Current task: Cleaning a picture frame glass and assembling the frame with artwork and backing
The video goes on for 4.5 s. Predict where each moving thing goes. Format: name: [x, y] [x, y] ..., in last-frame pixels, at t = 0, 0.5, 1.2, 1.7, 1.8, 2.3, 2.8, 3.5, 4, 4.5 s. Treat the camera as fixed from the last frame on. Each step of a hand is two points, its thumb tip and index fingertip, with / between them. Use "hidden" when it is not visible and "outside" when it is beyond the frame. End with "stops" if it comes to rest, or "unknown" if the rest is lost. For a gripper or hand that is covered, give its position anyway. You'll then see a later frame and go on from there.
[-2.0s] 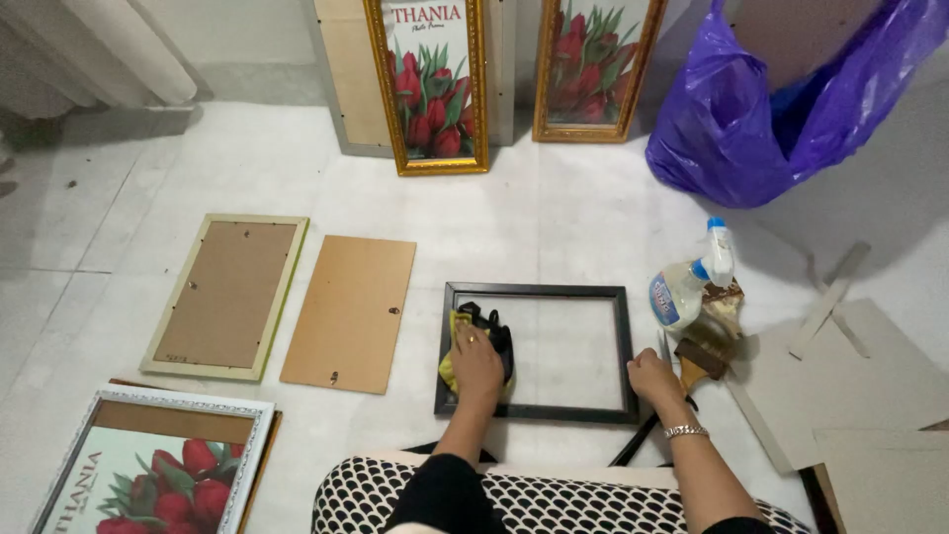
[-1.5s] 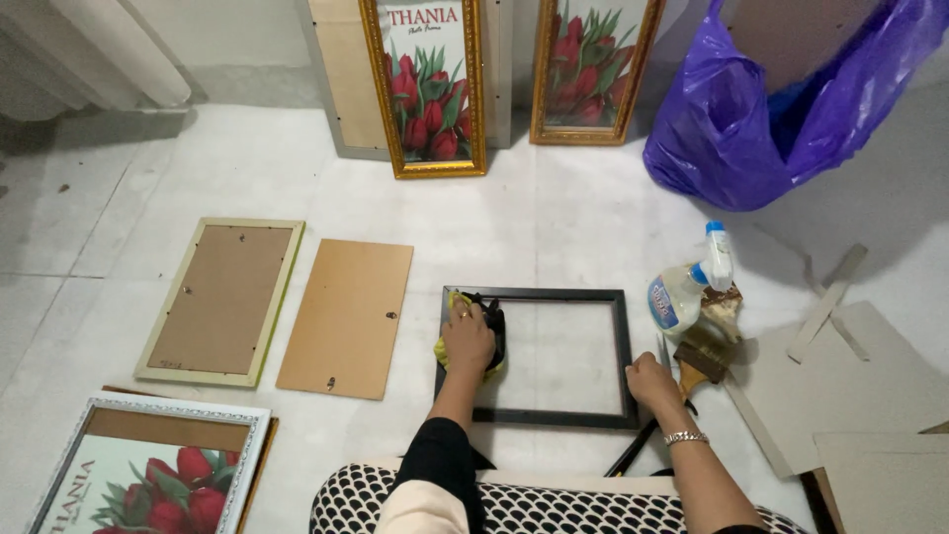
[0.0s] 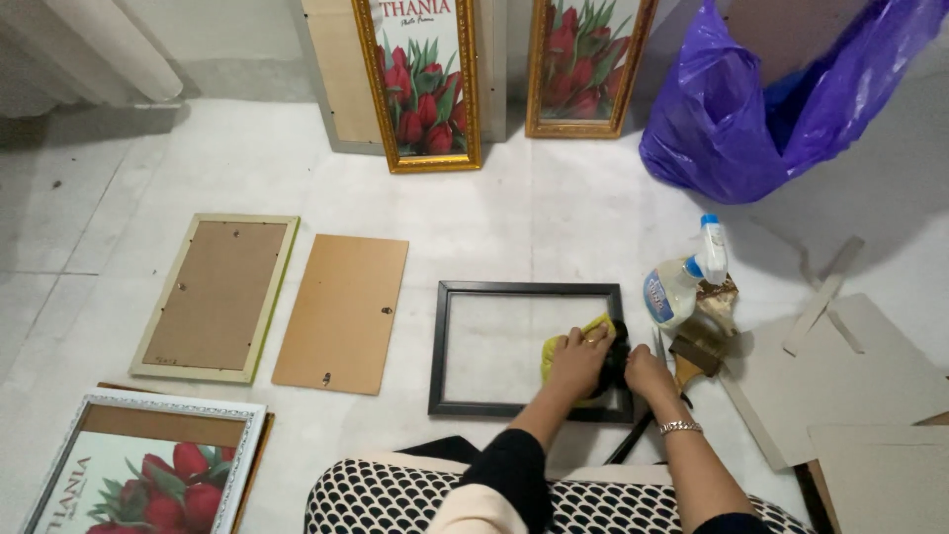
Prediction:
yellow and black cleaning cloth: [587, 353] [468, 367] [520, 369] [518, 373] [562, 378] [483, 355] [552, 376] [564, 373] [563, 350] [569, 318]
left hand: [598, 355]/[610, 337] [471, 371]/[484, 360] [529, 370]/[542, 363] [534, 376]/[539, 374] [578, 381]/[585, 380] [492, 355]/[505, 351] [567, 375]/[578, 378] [574, 385]/[589, 382] [588, 352]/[603, 339] [593, 312]/[605, 296]

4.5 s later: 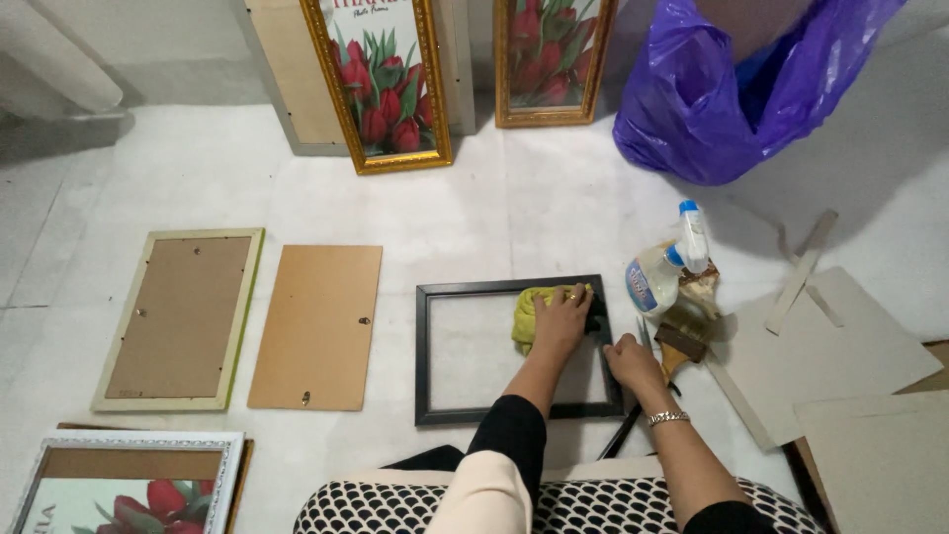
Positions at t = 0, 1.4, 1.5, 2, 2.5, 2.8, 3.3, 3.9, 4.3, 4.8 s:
yellow and black cleaning cloth: [555, 317] [538, 384] [559, 384] [447, 354] [565, 371] [462, 320] [456, 336] [458, 346] stops
left hand: [579, 310]/[590, 293] [556, 376]/[569, 378] [577, 376]/[590, 378] [447, 350]/[464, 337] [575, 370]/[588, 367] [464, 320]/[478, 304] [456, 341]/[467, 319] [461, 352]/[468, 324] [447, 332]/[438, 316] [454, 330]/[438, 315]

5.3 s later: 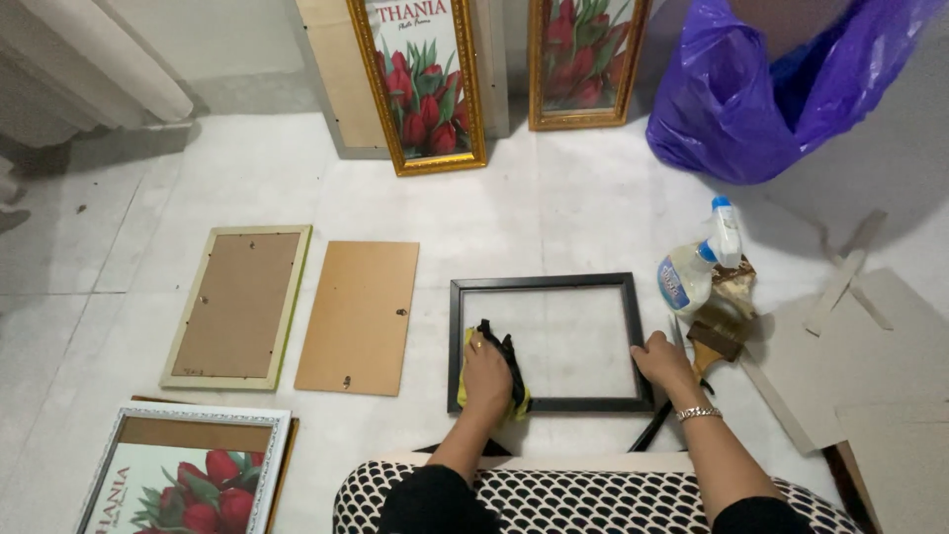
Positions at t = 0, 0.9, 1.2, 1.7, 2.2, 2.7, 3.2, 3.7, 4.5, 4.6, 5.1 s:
yellow and black cleaning cloth: [497, 369] [551, 338] [482, 349] [610, 351] [493, 342] [487, 316] [487, 309] [616, 335] [613, 346] [617, 350] [487, 341]
left hand: [492, 354]/[483, 337] [554, 346]/[572, 326] [488, 347]/[501, 331] [623, 382]/[617, 331] [499, 375]/[499, 335] [483, 339]/[493, 313] [495, 336]/[490, 301] [627, 337]/[627, 319] [620, 344]/[613, 338] [622, 365]/[628, 342] [490, 358]/[493, 332]
right hand: [635, 346]/[649, 352] [641, 348]/[650, 351] [639, 345]/[651, 349] [650, 349]/[654, 344] [644, 349]/[649, 349] [645, 348]/[651, 347] [643, 347]/[650, 349] [647, 344]/[655, 348] [652, 336]/[655, 345] [654, 337]/[655, 345] [645, 342]/[650, 345]

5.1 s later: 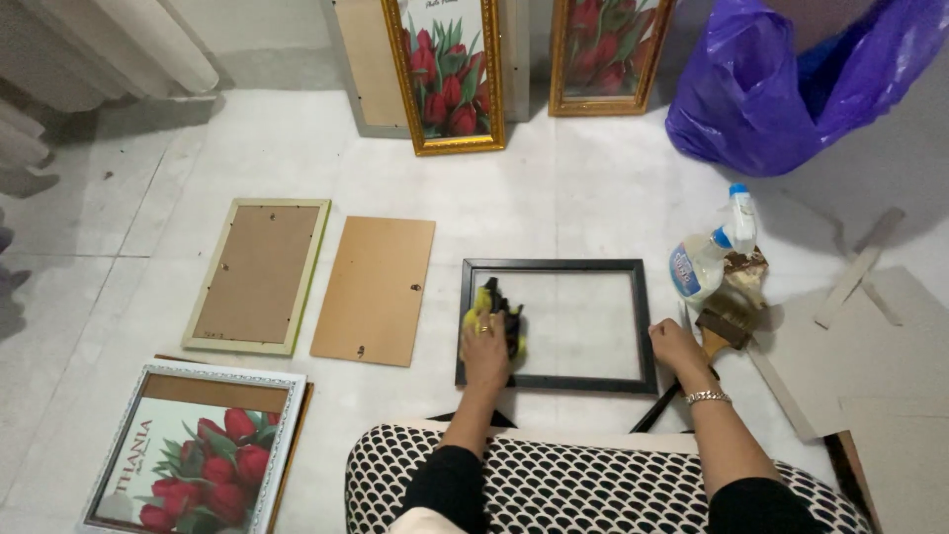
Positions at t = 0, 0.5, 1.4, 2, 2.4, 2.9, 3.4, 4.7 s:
yellow and black cleaning cloth: [495, 322] [543, 324] [503, 294] [616, 304] [540, 296] [578, 288] [511, 295] [572, 333]
left hand: [497, 338]/[501, 313] [546, 331]/[559, 316] [499, 306]/[500, 292] [621, 313]/[628, 298] [533, 315]/[540, 290] [582, 307]/[586, 277] [507, 312]/[512, 293] [570, 361]/[575, 327]

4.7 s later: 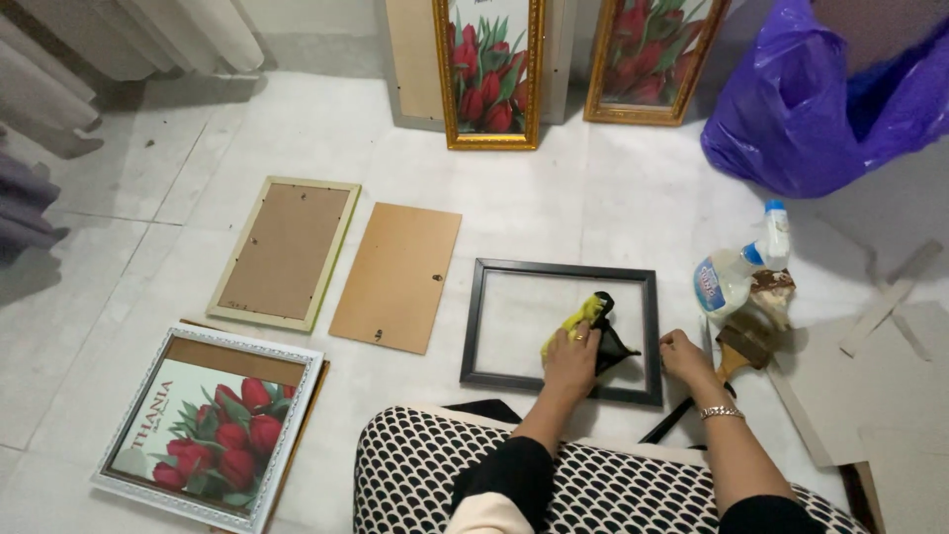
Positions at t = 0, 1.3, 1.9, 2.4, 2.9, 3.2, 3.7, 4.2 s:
yellow and black cleaning cloth: [592, 335] [541, 351] [506, 347] [629, 363] [520, 336] [620, 353] [505, 298] [621, 339]
left hand: [587, 363]/[596, 330] [542, 347]/[550, 343] [499, 344]/[513, 334] [630, 360]/[645, 356] [513, 334]/[524, 325] [626, 351]/[635, 347] [507, 310]/[506, 289] [621, 347]/[614, 301]

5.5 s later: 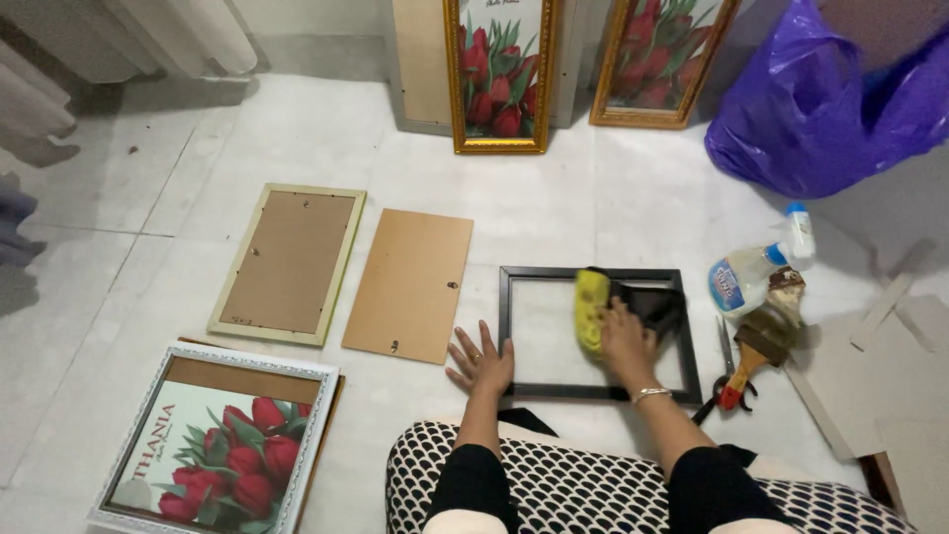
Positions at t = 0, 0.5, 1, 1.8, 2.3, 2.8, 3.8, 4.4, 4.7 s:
yellow and black cleaning cloth: [623, 311] [547, 308] [671, 313] [545, 319] [578, 299] [561, 333] [796, 410] [804, 426] [804, 426]
wide paintbrush with red-tipped wooden handle: [758, 347] [758, 347] [758, 347] [758, 347] [758, 347] [758, 347] [758, 347] [779, 335] [767, 369]
right hand: [603, 322]/[599, 311] [519, 336]/[519, 311] [641, 315]/[661, 304] [524, 342]/[523, 318] [561, 320]/[567, 295] [527, 362]/[544, 326] [778, 361]/[804, 357] [757, 370]/[767, 362] [778, 361]/[786, 363]

